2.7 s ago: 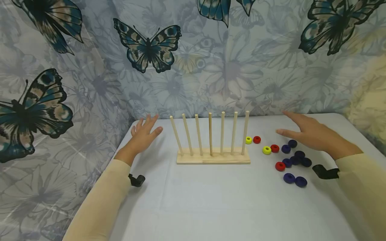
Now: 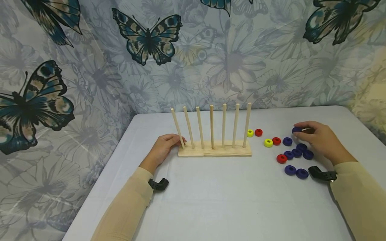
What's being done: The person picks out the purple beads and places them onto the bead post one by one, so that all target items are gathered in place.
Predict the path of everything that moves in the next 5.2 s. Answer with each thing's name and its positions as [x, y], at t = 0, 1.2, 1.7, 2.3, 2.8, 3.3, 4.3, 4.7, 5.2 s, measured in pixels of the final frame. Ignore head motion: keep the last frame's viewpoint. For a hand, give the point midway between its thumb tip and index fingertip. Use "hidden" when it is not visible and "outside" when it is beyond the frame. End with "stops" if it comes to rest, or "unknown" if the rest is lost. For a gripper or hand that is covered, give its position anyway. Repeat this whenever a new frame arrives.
purple bead: [297, 131] [272, 119] [260, 108] [254, 100] [248, 101] [249, 101] [244, 145] stops
right hand: [301, 130] [276, 120] [263, 109] [257, 102] [251, 101] [252, 102] [255, 105] [262, 107] [280, 107]

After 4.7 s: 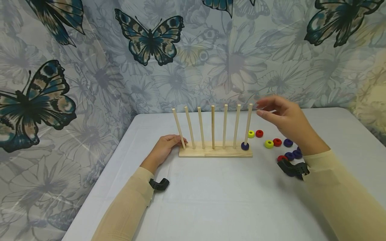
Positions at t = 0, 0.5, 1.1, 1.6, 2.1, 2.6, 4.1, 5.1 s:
purple bead: hidden [303, 149] [303, 149] [303, 149] [303, 149] [303, 149] [301, 142] [298, 130]
right hand: [263, 108] [281, 108] [304, 117] [312, 123] [311, 130] [304, 138] [307, 144] [303, 131]

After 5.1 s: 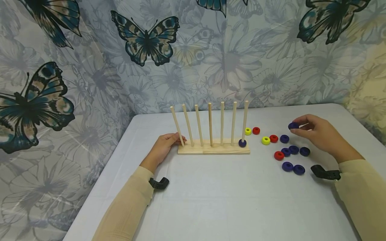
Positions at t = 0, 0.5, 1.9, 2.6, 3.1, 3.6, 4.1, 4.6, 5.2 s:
purple bead: [294, 126] [285, 118] [248, 101] [247, 100] [246, 104] [247, 104] [245, 107] [243, 139] [243, 139]
right hand: [298, 126] [289, 118] [251, 102] [250, 100] [249, 104] [249, 104] [251, 104] [252, 103] [255, 107]

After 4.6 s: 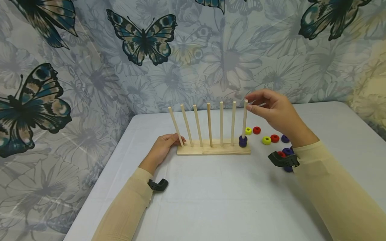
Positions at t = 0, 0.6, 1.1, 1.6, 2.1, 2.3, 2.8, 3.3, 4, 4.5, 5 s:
right hand: [252, 103] [255, 107] [268, 109] [287, 109] [296, 111] [298, 112] [299, 116] [296, 120] [292, 132] [290, 138] [290, 138]

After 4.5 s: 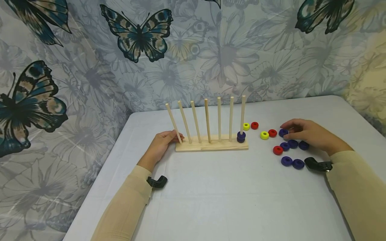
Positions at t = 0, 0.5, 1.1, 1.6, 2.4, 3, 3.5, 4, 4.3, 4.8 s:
purple bead: [283, 133] [284, 132] [285, 129] [287, 125] [282, 122] [280, 119] [277, 116] [275, 114] [272, 113] [267, 112]
right hand: [288, 132] [287, 132] [289, 129] [290, 126] [285, 123] [282, 118] [279, 116] [278, 113] [275, 113] [271, 112]

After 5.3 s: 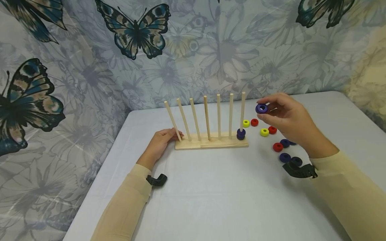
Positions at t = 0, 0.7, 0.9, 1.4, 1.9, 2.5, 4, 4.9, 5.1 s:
purple bead: [262, 108] [257, 107] [256, 102] [251, 96] [245, 92] [244, 92] [241, 128] stops
right hand: [265, 111] [263, 111] [262, 104] [254, 97] [248, 93] [248, 93] [265, 95] [309, 107] [315, 108]

